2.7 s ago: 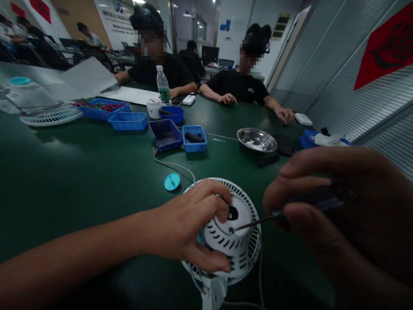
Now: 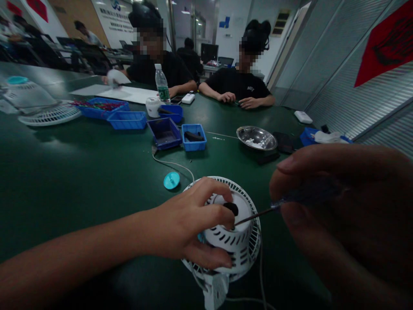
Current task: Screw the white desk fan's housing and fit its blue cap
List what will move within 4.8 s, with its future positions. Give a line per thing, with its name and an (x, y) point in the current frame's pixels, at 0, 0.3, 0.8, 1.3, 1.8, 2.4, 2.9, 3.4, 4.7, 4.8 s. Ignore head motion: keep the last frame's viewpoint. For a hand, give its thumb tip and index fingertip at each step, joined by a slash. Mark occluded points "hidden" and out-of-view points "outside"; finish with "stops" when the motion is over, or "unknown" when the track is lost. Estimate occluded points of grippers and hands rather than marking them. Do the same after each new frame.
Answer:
purple-handled screwdriver: (289, 199) (289, 201) (291, 203) (287, 203) (286, 198) (287, 201) (292, 202) (288, 198) (279, 169) (277, 166)
left hand: (235, 273)/(228, 229) (233, 272)/(227, 229) (234, 272)/(227, 228) (233, 271)/(232, 230) (233, 270)/(228, 229) (232, 268)/(232, 228) (233, 271)/(231, 230) (233, 273)/(228, 229) (234, 245)/(232, 204) (231, 234)/(231, 199)

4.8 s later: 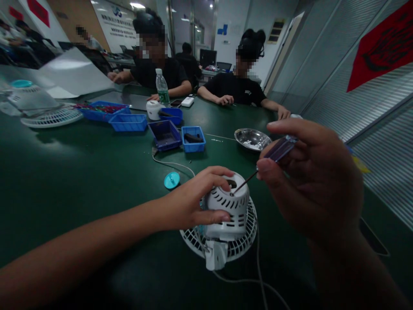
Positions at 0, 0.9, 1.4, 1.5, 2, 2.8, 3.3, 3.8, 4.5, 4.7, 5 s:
white desk fan: (223, 217) (227, 204) (227, 207) stops
purple-handled screwdriver: (268, 160) (265, 150) (266, 155) (266, 154) (265, 154) (266, 155) (267, 156) (266, 155) stops
left hand: (230, 224)/(230, 194) (233, 223)/(235, 192) (230, 238)/(234, 188) stops
right hand: (258, 167)/(264, 127) (258, 153)/(255, 131) (264, 159)/(252, 131) (262, 159)/(251, 133) (261, 159)/(254, 127) (261, 165)/(247, 128) (259, 167)/(246, 126) (260, 166)/(255, 118) (257, 156)/(250, 129) (266, 161)/(254, 115) (254, 155)/(248, 127)

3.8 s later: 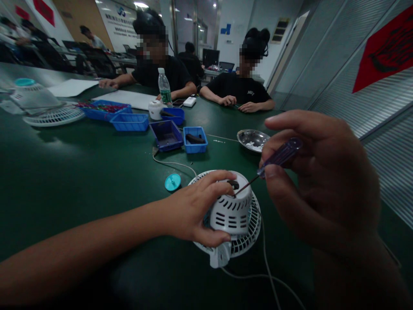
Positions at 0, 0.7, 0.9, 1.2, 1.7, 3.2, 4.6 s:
right hand: (263, 175)/(258, 124) (260, 164)/(253, 135) (270, 169)/(258, 121) (257, 163)/(251, 133) (267, 162)/(252, 127) (264, 172)/(253, 151) (271, 173)/(249, 144)

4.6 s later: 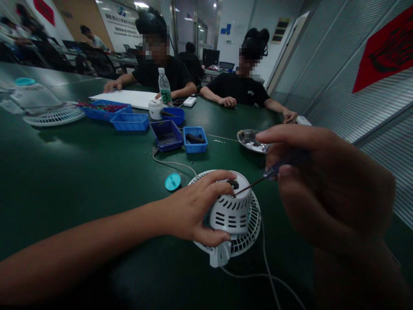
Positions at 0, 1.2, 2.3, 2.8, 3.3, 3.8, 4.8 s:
purple-handled screwdriver: (274, 171) (271, 169) (272, 169) (281, 167) (268, 166) (272, 169) (263, 162)
right hand: (270, 173)/(249, 145) (263, 162)/(249, 135) (263, 166)/(262, 155) (264, 160)/(269, 145) (255, 164)/(261, 154) (269, 166)/(260, 159) (259, 168)/(250, 139)

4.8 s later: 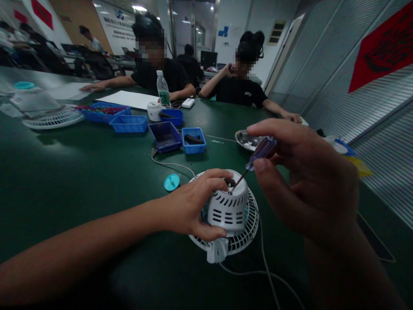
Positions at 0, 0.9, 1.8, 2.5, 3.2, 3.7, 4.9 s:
purple-handled screwdriver: (256, 158) (264, 161) (258, 158) (263, 162) (280, 154) (319, 141) (249, 182)
round blue fan cap: (172, 182) (172, 182) (172, 182) (172, 182) (172, 182) (173, 182) (231, 181)
left hand: (225, 242)/(230, 193) (226, 243)/(230, 193) (225, 243)/(229, 193) (225, 242)/(231, 193) (221, 242)/(228, 185) (179, 179)/(179, 176) (233, 165)/(237, 173)
right hand: (253, 165)/(242, 137) (259, 157)/(251, 148) (255, 162)/(248, 137) (249, 156)/(249, 143) (271, 144)/(264, 124) (300, 139)/(286, 129) (238, 194)/(229, 179)

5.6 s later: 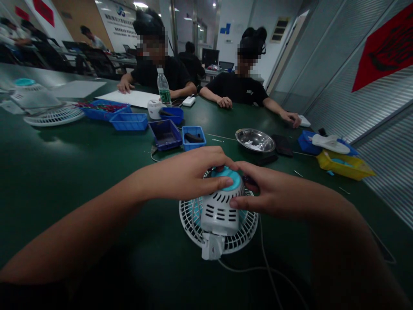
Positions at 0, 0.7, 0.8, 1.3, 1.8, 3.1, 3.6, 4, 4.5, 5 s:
left hand: (230, 183)/(237, 175) (221, 190)/(226, 175) (224, 191)/(224, 175) (227, 187)/(225, 175) (216, 177)/(234, 179) (218, 178)/(232, 186) (230, 181)/(226, 180) (222, 179)/(227, 181) (212, 176)/(226, 180) (225, 181)/(228, 181)
right hand: (226, 205)/(222, 177) (219, 209)/(215, 169) (220, 209)/(216, 169) (220, 210)/(215, 171) (218, 208)/(216, 181) (218, 208)/(218, 184) (217, 207)/(216, 181) stops

